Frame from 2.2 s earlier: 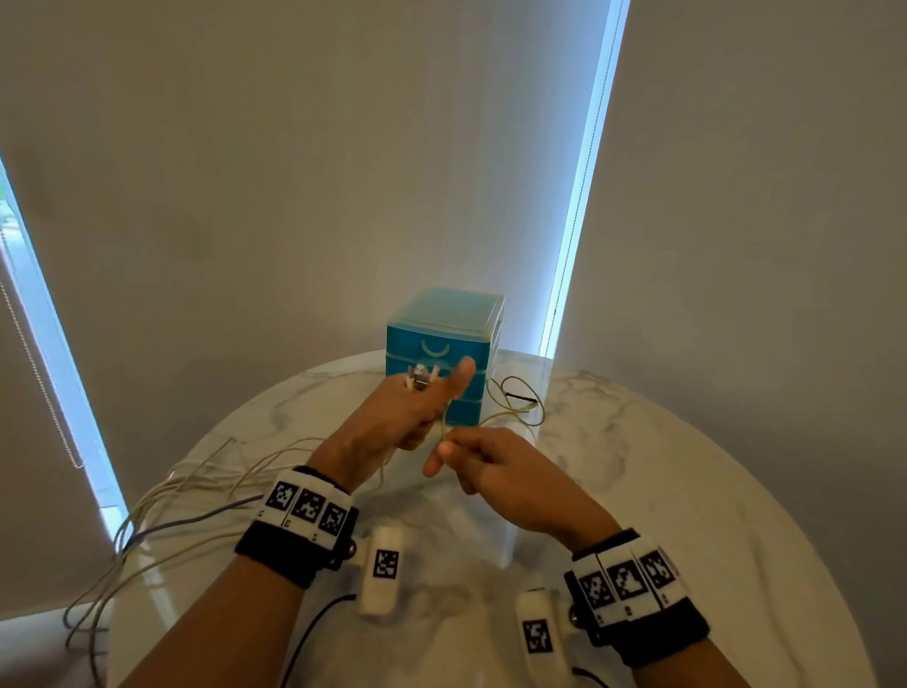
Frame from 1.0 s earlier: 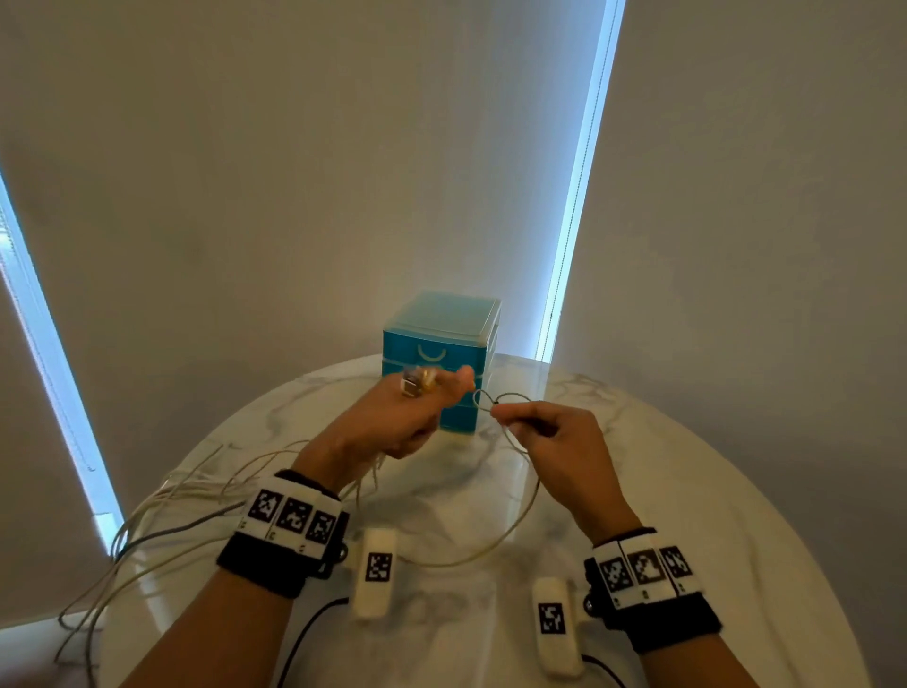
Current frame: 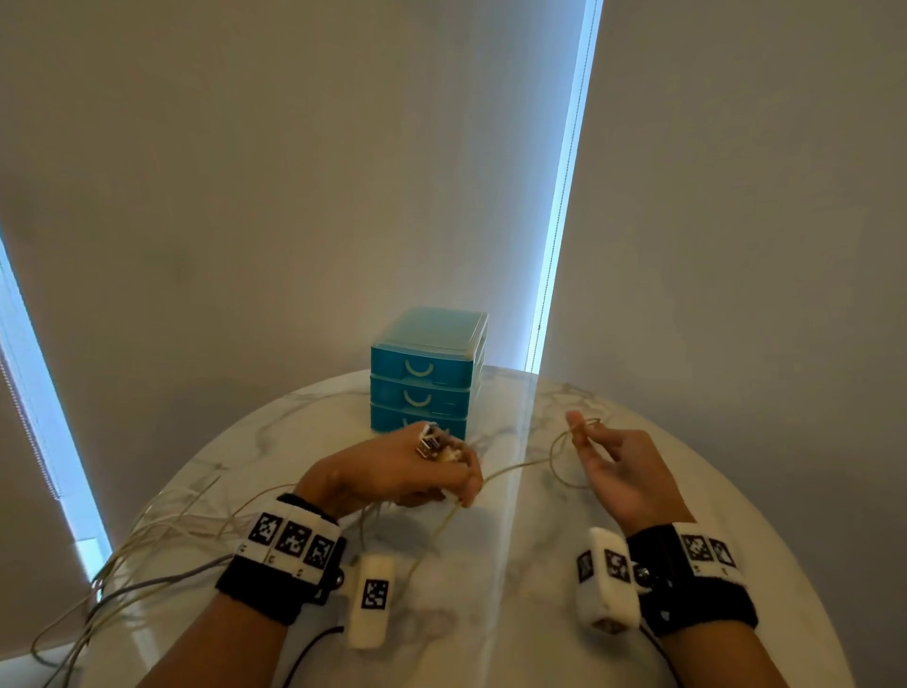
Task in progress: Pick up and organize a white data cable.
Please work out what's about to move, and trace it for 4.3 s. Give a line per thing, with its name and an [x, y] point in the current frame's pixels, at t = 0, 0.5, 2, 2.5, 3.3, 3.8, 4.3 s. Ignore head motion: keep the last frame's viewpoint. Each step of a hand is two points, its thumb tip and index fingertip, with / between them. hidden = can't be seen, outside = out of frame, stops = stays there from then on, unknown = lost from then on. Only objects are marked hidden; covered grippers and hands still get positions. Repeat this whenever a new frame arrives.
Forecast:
bundle of mostly white data cables: [435, 444] [312, 379] [430, 426] [445, 443] [436, 421] [446, 443] [469, 443]
single white data cable: [513, 467] [504, 398] hidden hidden hidden hidden hidden
left hand: [471, 487]/[470, 497] [351, 372]/[357, 385] [401, 357]/[455, 423] [450, 379]/[446, 457] [402, 357]/[455, 401] [424, 373]/[438, 457] [468, 386]/[468, 468]
right hand: [603, 404]/[575, 406] [649, 422]/[651, 413] [459, 433]/[456, 396] [445, 458]/[446, 445] [429, 437]/[431, 430] [429, 440]/[431, 431] [446, 438]/[456, 432]

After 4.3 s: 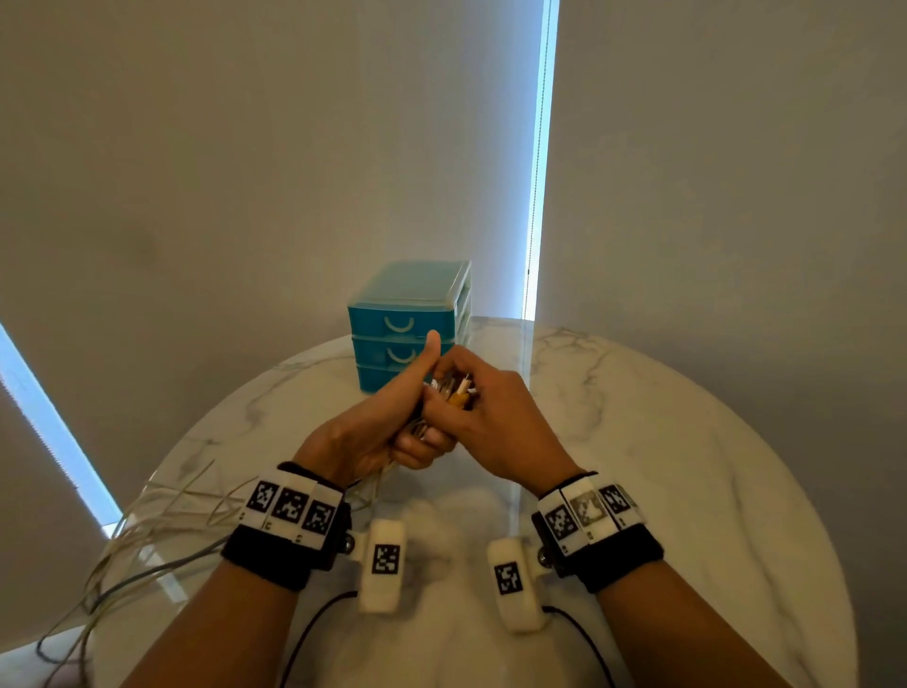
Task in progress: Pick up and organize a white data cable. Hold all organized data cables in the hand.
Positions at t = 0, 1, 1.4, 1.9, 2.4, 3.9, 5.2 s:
bundle of mostly white data cables: [449, 392] [463, 388] [489, 391] [395, 407] [360, 417] [345, 362] [354, 382]
left hand: [443, 334]/[449, 417] [453, 354]/[457, 420] [482, 374]/[487, 421] [350, 440]/[344, 461] [205, 205]/[228, 215] [87, 422]/[91, 424] [278, 432]/[227, 434]
right hand: [425, 390]/[435, 383] [468, 349]/[436, 365] [478, 338]/[439, 361] [487, 301]/[504, 330] [439, 282]/[423, 324] [552, 216]/[541, 255] [517, 274]/[517, 316]

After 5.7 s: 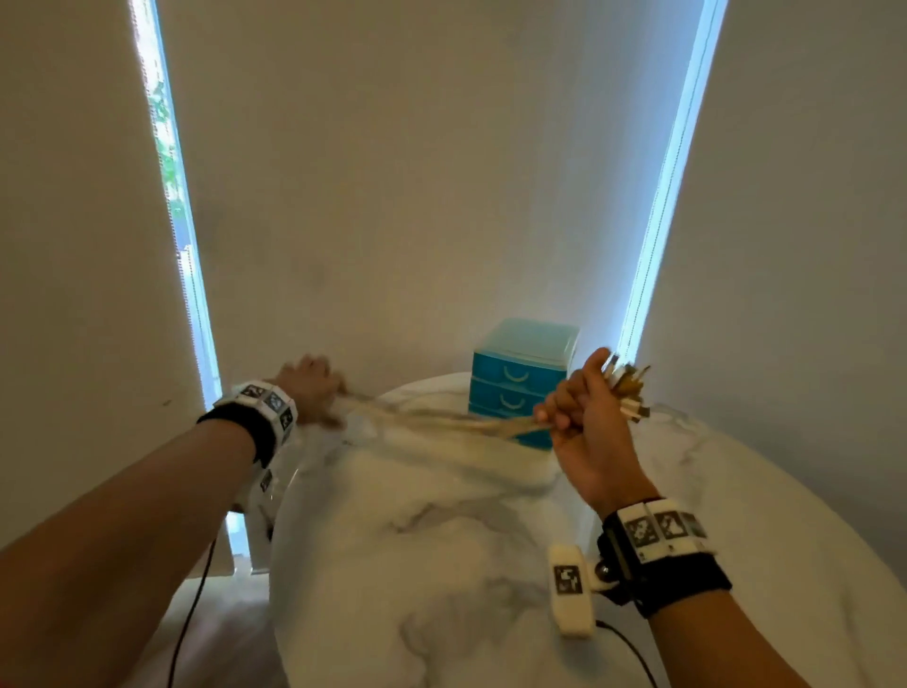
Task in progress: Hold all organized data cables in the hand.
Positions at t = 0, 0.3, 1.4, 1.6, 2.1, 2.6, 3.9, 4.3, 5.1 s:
bundle of mostly white data cables: [453, 423] [483, 467] [536, 473] [521, 471] [480, 423] [508, 423] [491, 426] [476, 425] [490, 418]
left hand: [336, 425]/[337, 384] [461, 427]/[475, 393] [445, 410]/[427, 433] [418, 387]/[414, 403] [456, 398]/[450, 420] [466, 410]/[451, 442] [476, 399]/[448, 445] [439, 433]/[451, 436] [458, 410]/[462, 406]
right hand: [603, 349]/[586, 397] [611, 405]/[593, 448] [675, 425]/[635, 449] [646, 431]/[621, 508] [452, 457]/[478, 414] [539, 404]/[569, 438] [517, 428]/[529, 438] [509, 400]/[514, 433] [529, 373]/[534, 418]

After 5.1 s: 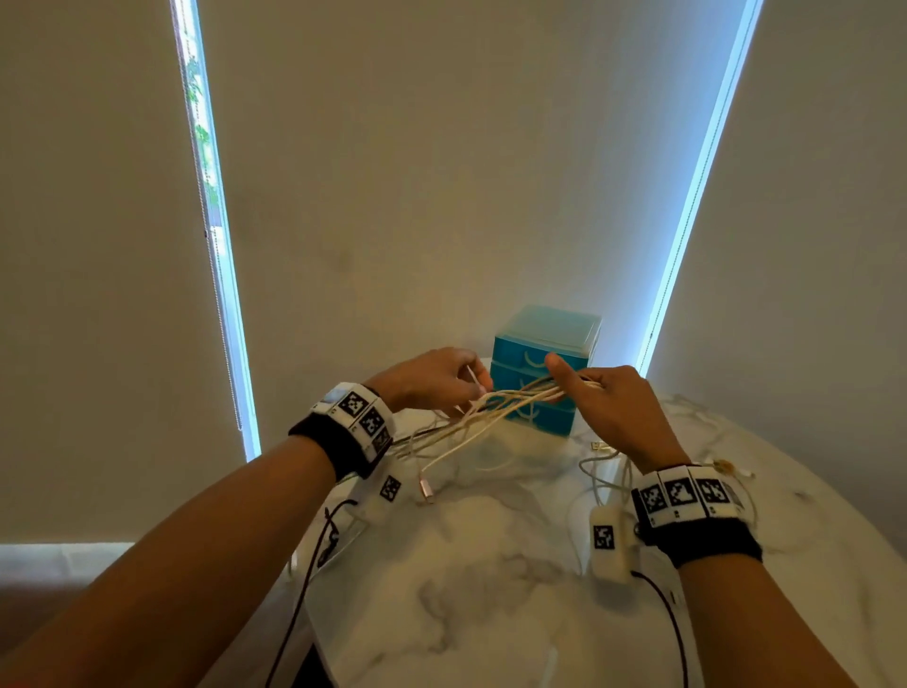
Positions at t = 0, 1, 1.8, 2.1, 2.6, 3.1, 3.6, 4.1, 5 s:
bundle of mostly white data cables: [513, 400] [547, 408] [546, 391] [546, 372] [544, 339] [529, 411] [546, 409] [547, 408] [585, 403]
left hand: [481, 391]/[485, 388] [483, 344]/[446, 341] [563, 444]/[563, 412] [483, 401]/[479, 413] [447, 331]/[452, 302] [456, 452]/[476, 407] [441, 354]/[430, 361] [383, 389]/[365, 388] [551, 421]/[524, 428]
right hand: [554, 357]/[557, 403] [607, 377]/[594, 418] [571, 360]/[574, 391] [631, 327]/[639, 374] [652, 328]/[650, 374] [618, 381]/[626, 431] [634, 381]/[632, 426] [624, 379]/[622, 426] [648, 371]/[643, 419]

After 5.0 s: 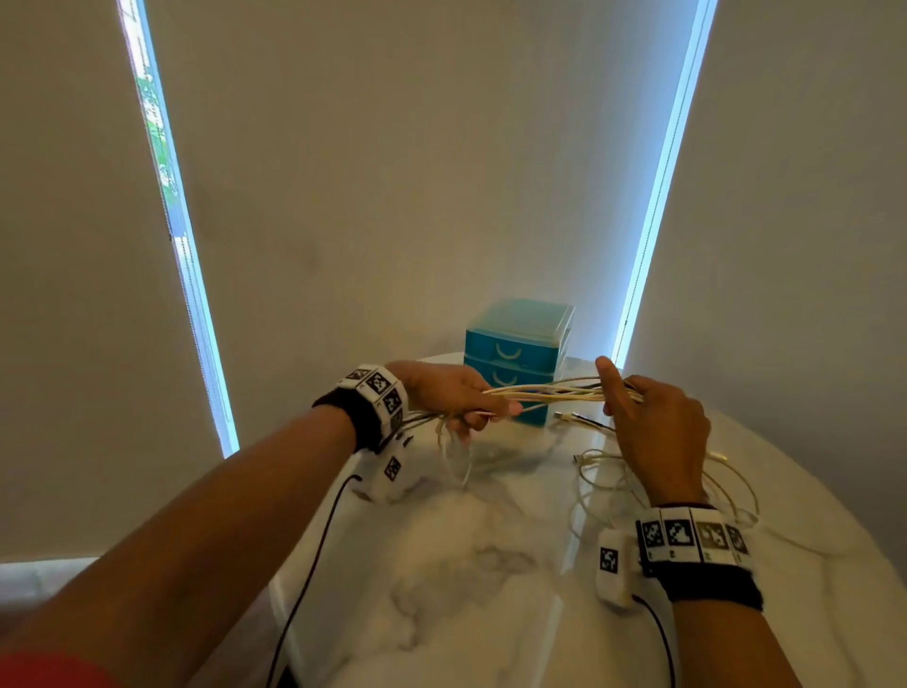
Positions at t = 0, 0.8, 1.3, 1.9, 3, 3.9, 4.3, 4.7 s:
bundle of mostly white data cables: [550, 393] [488, 367] [474, 384] [403, 425] [488, 363] [564, 389] [559, 365] [554, 379]
left hand: [518, 412]/[491, 421] [399, 350]/[349, 381] [367, 377]/[327, 407] [290, 439]/[293, 415] [412, 322]/[388, 345] [582, 330]/[567, 388] [550, 304]/[530, 299] [564, 311]/[532, 321]
right hand: [609, 358]/[608, 405] [591, 331]/[605, 384] [586, 338]/[600, 390] [477, 401]/[496, 433] [545, 391]/[573, 417] [561, 391]/[567, 410] [539, 396]/[550, 415] [526, 414]/[559, 435]

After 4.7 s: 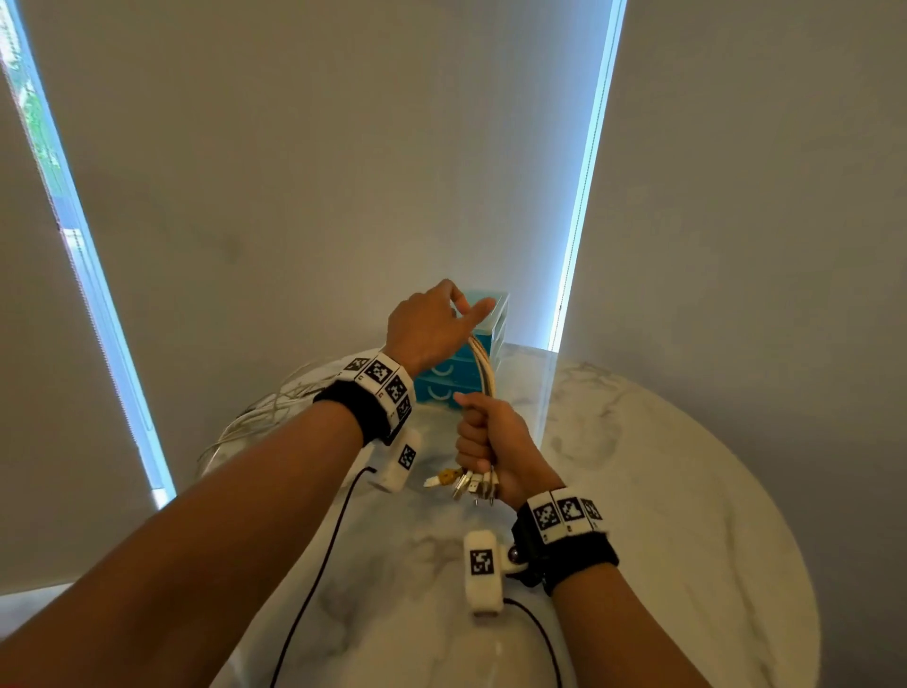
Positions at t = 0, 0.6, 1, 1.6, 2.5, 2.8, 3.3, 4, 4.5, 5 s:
bundle of mostly white data cables: [483, 365] [477, 389] [468, 389] [508, 373] [539, 378] [549, 376] [545, 387] [554, 388] [538, 406] [543, 416]
left hand: [490, 297]/[461, 308] [477, 344]/[447, 378] [480, 348]/[448, 385] [478, 360]/[485, 369] [516, 375]/[532, 385] [513, 369]/[510, 413] [526, 379]/[510, 367] [565, 357]/[553, 342] [559, 380]/[556, 367] [568, 385]/[578, 379]
right hand: [457, 402]/[489, 420] [496, 377]/[467, 403] [480, 378]/[446, 390] [524, 379]/[491, 371] [571, 376]/[531, 384] [542, 367]/[517, 403] [519, 384]/[519, 412] [503, 386]/[501, 407] [485, 405]/[462, 434] [494, 399]/[480, 406]

